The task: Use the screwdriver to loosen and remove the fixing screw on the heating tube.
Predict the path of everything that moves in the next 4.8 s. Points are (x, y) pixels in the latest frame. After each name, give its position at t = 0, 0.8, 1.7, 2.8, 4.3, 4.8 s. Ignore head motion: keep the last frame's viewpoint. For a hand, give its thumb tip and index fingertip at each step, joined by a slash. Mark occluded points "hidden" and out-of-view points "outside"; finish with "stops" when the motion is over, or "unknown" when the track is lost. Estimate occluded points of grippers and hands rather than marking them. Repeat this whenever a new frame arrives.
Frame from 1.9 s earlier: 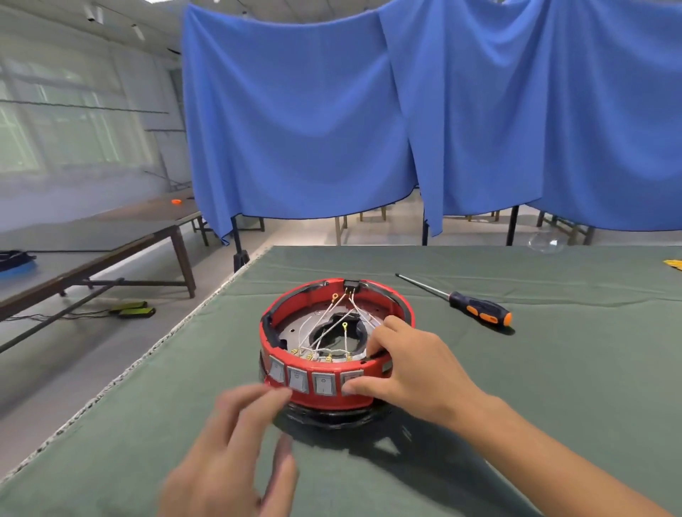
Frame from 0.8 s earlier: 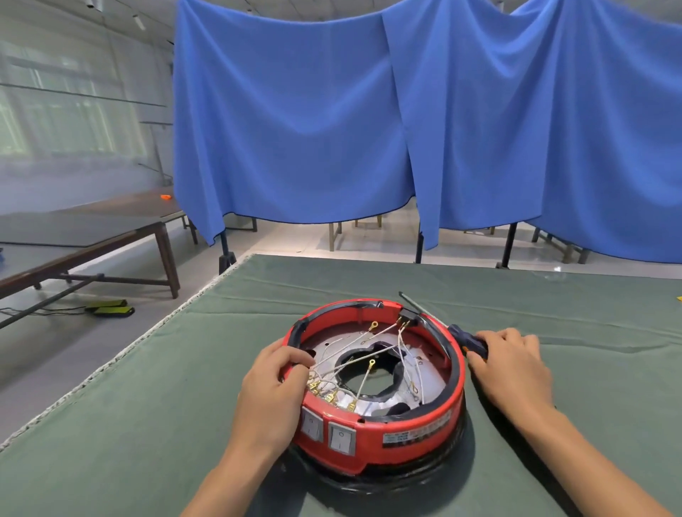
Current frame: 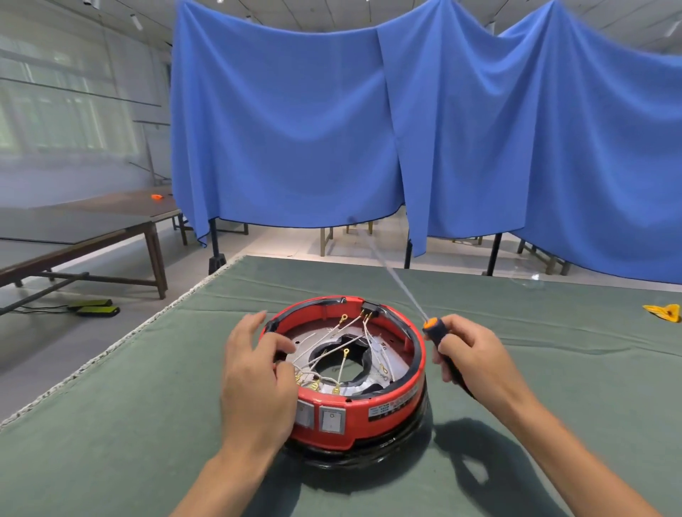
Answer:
red round electric cooker base: (345, 378) (338, 370) stops
black and orange screwdriver: (435, 329) (426, 359) (415, 230) (360, 220) (366, 220) (398, 232)
left hand: (278, 357)/(295, 355) (335, 343)/(335, 303) (341, 376)/(337, 347) (359, 394)/(342, 378) (347, 357)/(340, 375) (330, 359)/(334, 385)
right hand: (435, 344)/(422, 343) (404, 364)/(443, 372) (395, 211)/(386, 238) (342, 208)/(350, 215) (349, 201)/(363, 220) (380, 211)/(390, 244)

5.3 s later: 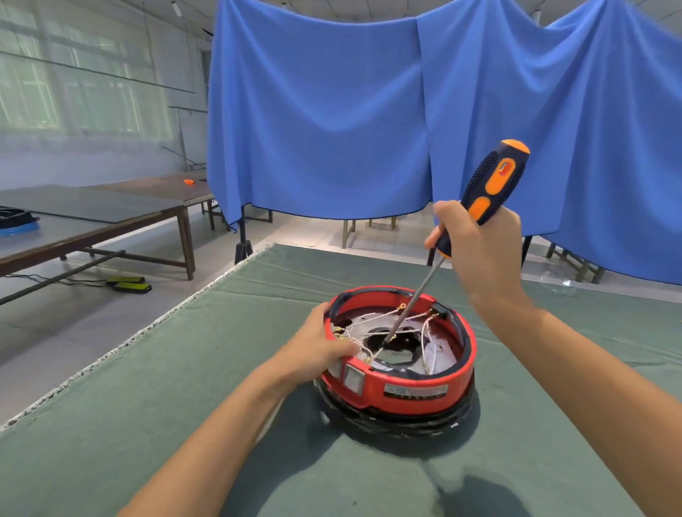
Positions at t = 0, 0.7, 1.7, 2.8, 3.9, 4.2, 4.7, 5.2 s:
red round electric cooker base: (397, 357) (415, 435) (393, 437) (393, 433) (394, 427) (388, 418) (390, 414) (389, 413)
black and orange screwdriver: (456, 231) (466, 239) (442, 238) (429, 242) (370, 227) (398, 215) (426, 234) (427, 236)
left hand: (355, 347)/(349, 309) (352, 374)/(376, 353) (351, 345)/(360, 341) (351, 343)/(359, 337) (351, 346)/(362, 345) (347, 335)/(350, 333) (331, 338)/(353, 317) (330, 336)/(351, 315)
right hand: (439, 207)/(440, 236) (454, 204)/(448, 238) (430, 213)/(448, 236) (414, 217)/(427, 240) (356, 206)/(367, 214) (382, 194)/(400, 212) (411, 213)/(427, 230) (415, 209)/(428, 226)

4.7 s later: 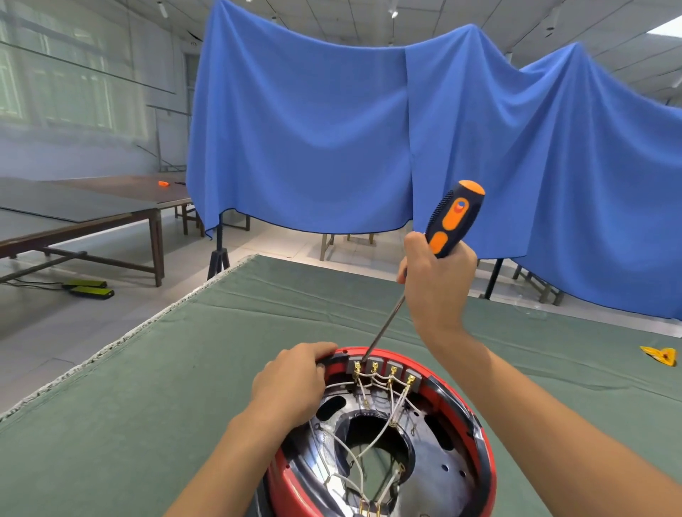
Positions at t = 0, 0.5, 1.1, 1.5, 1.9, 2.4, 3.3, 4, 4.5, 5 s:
black and orange screwdriver: (424, 261) (426, 263) (367, 236) (365, 240) (381, 246) (394, 241) (407, 244) (415, 260) (417, 256) (391, 236)
right hand: (410, 239)/(426, 257) (414, 235)/(428, 254) (357, 210)/(368, 227) (350, 218)/(357, 229) (362, 228)/(370, 234) (373, 220)/(395, 232) (383, 220)/(402, 236) (388, 231)/(405, 252) (390, 226)/(411, 251) (367, 215)/(386, 224)

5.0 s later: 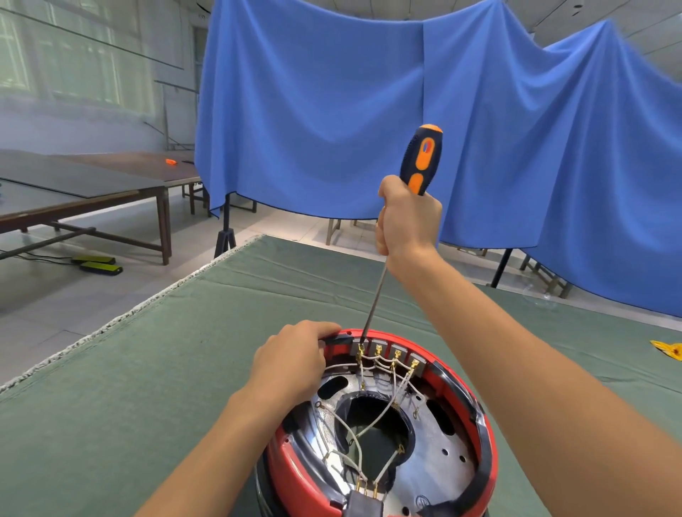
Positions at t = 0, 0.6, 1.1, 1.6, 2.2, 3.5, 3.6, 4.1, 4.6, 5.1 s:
red round electric cooker base: (378, 429) (376, 425) (375, 426) (377, 422) (379, 413) (377, 419) (376, 420) (375, 422) (375, 426) (374, 430)
black and orange screwdriver: (405, 215) (435, 219) (427, 232) (386, 213) (365, 220) (438, 234) (443, 227) (429, 229) (425, 239) (424, 245)
right hand: (381, 193)/(401, 202) (410, 193)/(435, 211) (397, 207)/(420, 227) (366, 192)/(384, 199) (345, 207)/(352, 205) (419, 208)/(439, 222) (426, 201)/(449, 215) (410, 204)/(431, 216) (410, 212)/(428, 214) (410, 224)/(420, 222)

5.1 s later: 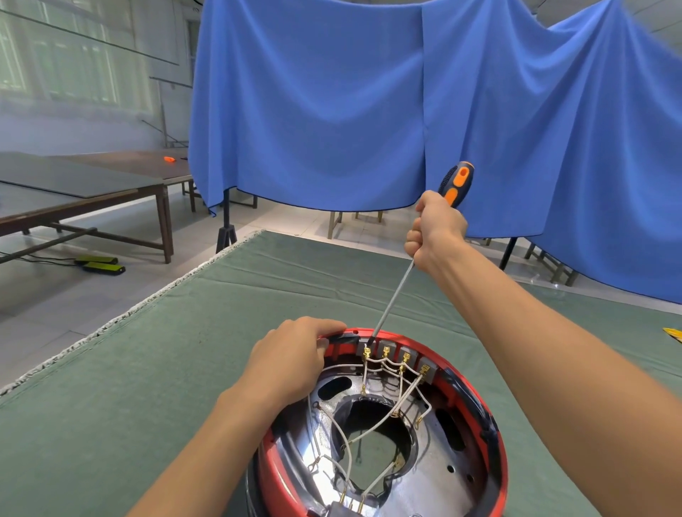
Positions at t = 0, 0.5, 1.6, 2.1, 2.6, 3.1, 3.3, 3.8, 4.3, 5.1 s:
red round electric cooker base: (379, 431) (383, 428) (374, 429) (363, 443) (363, 440) (371, 440) (371, 442) (372, 436) stops
black and orange screwdriver: (428, 237) (415, 254) (445, 245) (479, 265) (515, 238) (489, 238) (471, 229) (479, 244) (482, 258) (472, 230)
left hand: (322, 333)/(351, 320) (322, 333)/(351, 318) (333, 347)/(359, 321) (380, 354)/(374, 332) (364, 327)/(381, 324) (368, 335)/(382, 324) (369, 337)/(382, 326) (363, 333)/(382, 323) stops
right hand: (413, 216)/(423, 212) (403, 236)/(413, 232) (433, 218)/(427, 243) (462, 249)/(465, 257) (503, 214)/(496, 239) (478, 215)/(476, 240) (457, 211)/(468, 236) (475, 220)/(473, 232) (473, 236)/(477, 241) (459, 207)/(476, 225)

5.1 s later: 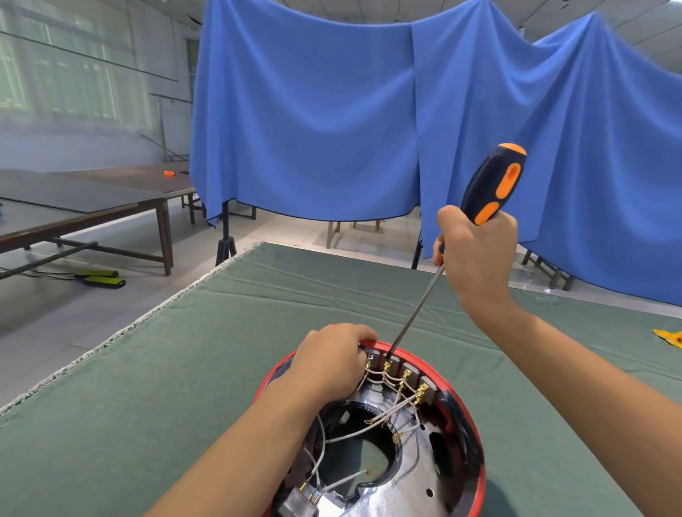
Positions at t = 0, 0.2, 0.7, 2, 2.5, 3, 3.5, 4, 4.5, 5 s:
black and orange screwdriver: (456, 240) (450, 237) (447, 237) (500, 254) (498, 239) (478, 239) (457, 244) (451, 240) (433, 235) (413, 237)
left hand: (358, 342)/(379, 329) (358, 342)/(378, 329) (353, 344)/(378, 333) (392, 360)/(386, 361) (377, 352)/(368, 352) (369, 335)/(358, 318) (375, 339)/(378, 354) (371, 342)/(382, 340) (371, 339)/(382, 337) (372, 339)/(372, 338)
right hand: (443, 219)/(460, 236) (436, 216)/(453, 231) (435, 218)/(444, 225) (487, 231)/(497, 245) (486, 217)/(504, 232) (465, 216)/(481, 234) (442, 225)/(462, 243) (433, 223)/(452, 241) (415, 217)/(441, 230) (401, 216)/(415, 224)

